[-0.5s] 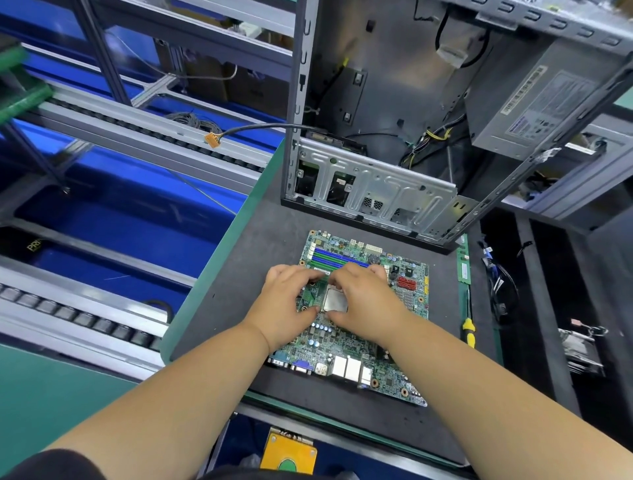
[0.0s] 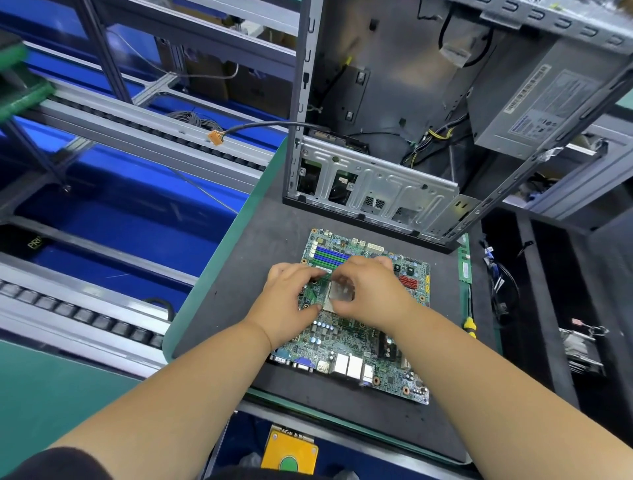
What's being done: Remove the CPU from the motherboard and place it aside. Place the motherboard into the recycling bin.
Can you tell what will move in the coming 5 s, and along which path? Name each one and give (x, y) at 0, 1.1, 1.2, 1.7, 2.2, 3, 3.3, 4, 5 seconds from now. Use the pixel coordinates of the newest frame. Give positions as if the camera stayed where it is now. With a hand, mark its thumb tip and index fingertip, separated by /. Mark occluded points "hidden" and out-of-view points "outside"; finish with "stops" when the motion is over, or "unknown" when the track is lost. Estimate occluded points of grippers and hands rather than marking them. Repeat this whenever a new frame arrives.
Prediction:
square CPU chip: (341, 290) (481, 287) (479, 293) (463, 295) (477, 298) (473, 297) stops
yellow and black screwdriver: (470, 325) (470, 325) (470, 325) (470, 342) (515, 336) (482, 286) (399, 299) outside outside
left hand: (319, 303)/(323, 270) (472, 281)/(466, 283) (476, 287)/(477, 288) (457, 297)/(463, 285) (477, 308)/(479, 284) (465, 299)/(467, 284) (382, 305)/(377, 298) outside (184, 375)/(180, 378)
right hand: (331, 298)/(331, 283) (487, 300)/(490, 277) (487, 307)/(486, 282) (460, 316)/(472, 305) (510, 304)/(506, 313) (459, 276)/(460, 279) (403, 280)/(402, 289) (183, 377)/(170, 390) (278, 331)/(266, 337)

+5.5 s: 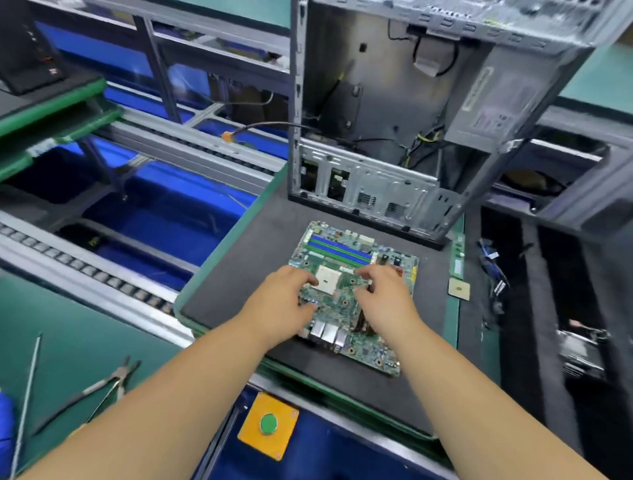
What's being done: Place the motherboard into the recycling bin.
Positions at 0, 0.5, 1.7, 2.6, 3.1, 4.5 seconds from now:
green motherboard: (346, 295) (346, 295) (345, 294) (516, 305) (615, 311) (610, 259)
left hand: (314, 303)/(316, 280) (324, 297)/(324, 266) (292, 274)/(291, 275) (410, 286)/(413, 286) (502, 293)/(484, 294) (484, 258)/(487, 263)
right hand: (356, 286)/(353, 270) (341, 297)/(334, 286) (405, 292)/(409, 300) (595, 299)/(627, 272) outside (627, 256)/outside

